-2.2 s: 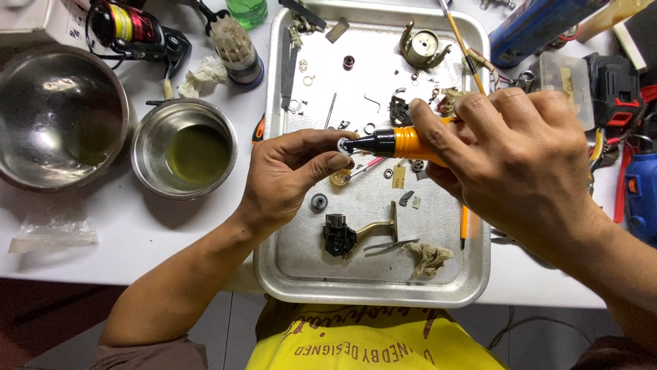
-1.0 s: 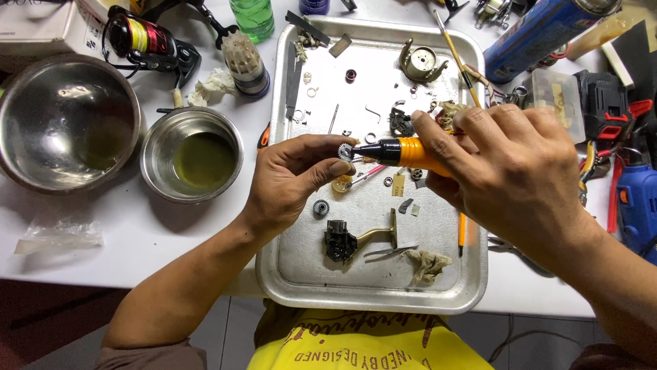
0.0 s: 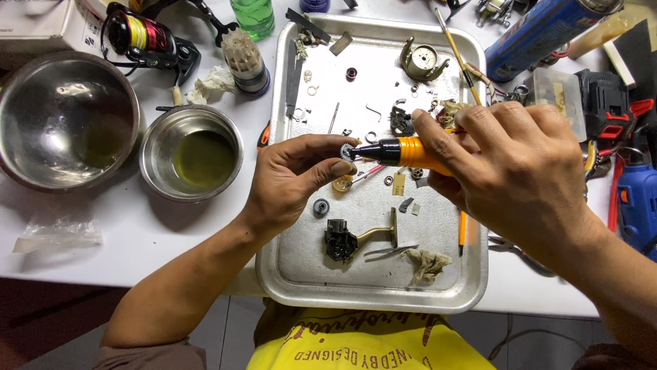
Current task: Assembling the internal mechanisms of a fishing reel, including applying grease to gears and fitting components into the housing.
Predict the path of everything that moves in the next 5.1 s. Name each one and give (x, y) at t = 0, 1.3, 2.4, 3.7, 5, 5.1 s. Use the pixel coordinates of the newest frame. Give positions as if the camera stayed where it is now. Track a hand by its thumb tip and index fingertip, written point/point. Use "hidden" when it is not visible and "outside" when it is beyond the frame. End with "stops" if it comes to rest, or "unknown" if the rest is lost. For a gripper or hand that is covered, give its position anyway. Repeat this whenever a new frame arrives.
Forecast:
small silver pinion gear: (348, 152) (347, 153) (340, 150) (342, 154) (355, 168) (355, 168)
orange oil bottle with black nozzle: (421, 153) (422, 152) (437, 23) (373, 52) stops
pink-handled paintbrush: (373, 171) (373, 171) (373, 171) (373, 171) (450, 142) (444, 140)
left hand: (347, 169)/(352, 140) (345, 169)/(352, 141) (335, 161)/(349, 139) (337, 169)/(352, 144) (350, 182)/(362, 157) (351, 181)/(363, 158)
right hand: (428, 149)/(421, 115) (428, 147)/(420, 111) (409, 37)/(429, 10) (417, 126)/(415, 118) (424, 156)/(417, 143) (416, 156)/(412, 140)

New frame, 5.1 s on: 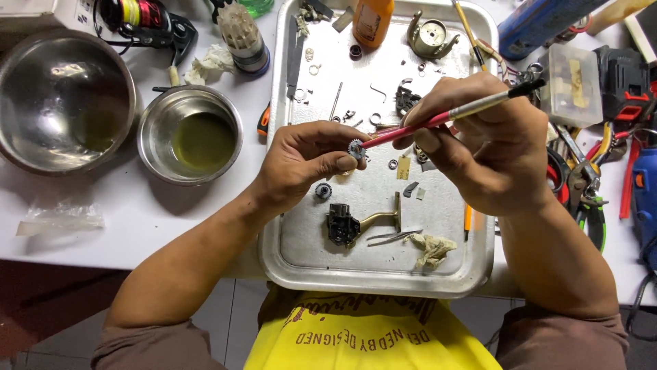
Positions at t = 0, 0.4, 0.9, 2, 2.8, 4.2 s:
small silver pinion gear: (356, 149) (356, 150) (361, 152) (365, 158) stops
pink-handled paintbrush: (450, 115) (446, 121) (441, 133) (444, 138) (439, 142) (441, 150)
left hand: (352, 162)/(365, 138) (353, 163)/(364, 140) (360, 166)/(369, 143) (362, 171)/(375, 151) stops
right hand: (420, 133)/(416, 116) (418, 139)/(414, 122) (403, 142)/(413, 129) (397, 145)/(410, 143) (383, 153)/(405, 153) (375, 159)/(398, 162)

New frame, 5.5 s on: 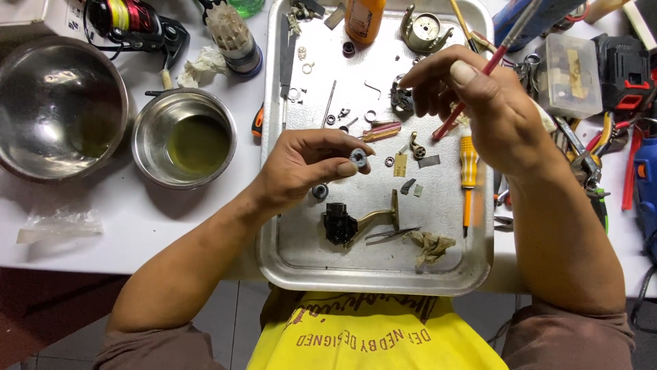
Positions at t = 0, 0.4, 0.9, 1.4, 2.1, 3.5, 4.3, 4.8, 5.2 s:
small silver pinion gear: (358, 157) (364, 159) (364, 158) (366, 159) (363, 154) (335, 127) (318, 114) (319, 115) (326, 121)
pink-handled paintbrush: (491, 67) (458, 116) (442, 129) (435, 138) (434, 146) (439, 78) (401, 133) (372, 146) (367, 150)
left hand: (354, 169)/(368, 149) (359, 171)/(371, 150) (359, 172)/(370, 149) (364, 174)/(371, 150) (359, 166)/(368, 145) (331, 140)/(342, 118) (314, 128)/(327, 106) (316, 128)/(328, 105) (324, 133)/(338, 111)
right hand: (459, 74)/(406, 83) (403, 137)/(392, 136) (384, 150)/(386, 150) (377, 156)/(378, 149) (371, 161)/(375, 147) (401, 128)/(398, 77) (422, 183)/(370, 131) (352, 156)/(349, 149) (351, 160)/(350, 153)

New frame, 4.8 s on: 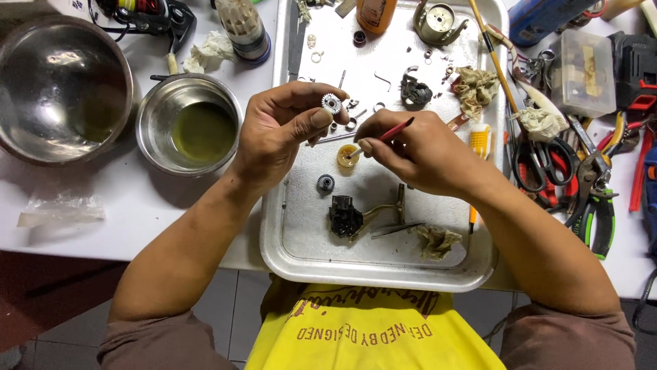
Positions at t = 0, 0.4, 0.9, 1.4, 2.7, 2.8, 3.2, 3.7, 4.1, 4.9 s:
small silver pinion gear: (331, 104) (338, 110) (343, 116) (361, 138) stops
pink-handled paintbrush: (382, 138) (376, 142) (471, 106) (465, 116) (457, 141) (456, 145) (456, 154) (468, 151) (465, 147) (455, 150)
left hand: (328, 116)/(340, 94) (336, 122)/(350, 100) (341, 133)/(349, 102) (358, 154)/(368, 127) (365, 160)/(370, 133) (365, 160)/(370, 133) (361, 155)/(371, 132) stops
right hand: (362, 147)/(358, 140) (359, 152)/(358, 144) (451, 107)/(439, 107) (443, 119)/(426, 112) (423, 144)/(411, 130) (420, 149)/(411, 137) (418, 149)/(412, 140) (431, 146)/(428, 139) (430, 144)/(425, 136) (411, 155)/(411, 146)

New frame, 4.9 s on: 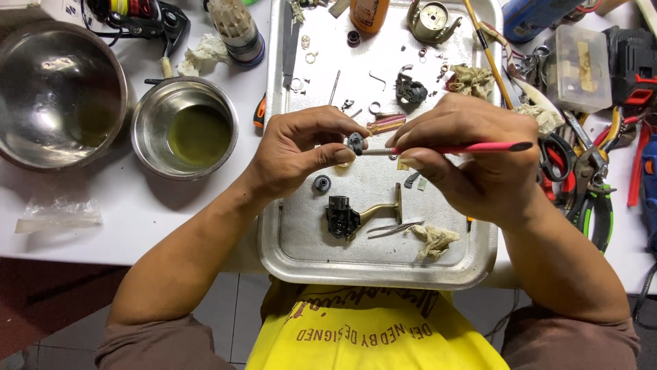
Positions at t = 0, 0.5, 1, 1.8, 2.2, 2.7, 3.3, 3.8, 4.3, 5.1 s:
small silver pinion gear: (355, 143) (356, 142) (357, 143) (327, 103) (325, 103) (337, 127) (348, 139) (352, 144) (356, 149) (372, 169)
pink-handled paintbrush: (447, 149) (446, 151) (453, 153) (422, 97) (413, 103) (396, 153) (388, 163) stops
left hand: (351, 155)/(363, 133) (350, 154)/(362, 131) (351, 155)/(363, 132) (321, 116)/(336, 94) (320, 116)/(332, 94) (332, 142)/(346, 118) (348, 150)/(357, 129) (350, 155)/(361, 133) (355, 161)/(366, 138) (367, 177)/(379, 161)
right hand: (403, 155)/(403, 146) (409, 152)/(408, 142) (413, 155)/(411, 146) (446, 126)/(412, 81) (421, 122)/(403, 100) (387, 161)/(387, 148) (381, 172)/(383, 158) (382, 172)/(382, 158) (380, 174)/(383, 152) (374, 175)/(375, 157)

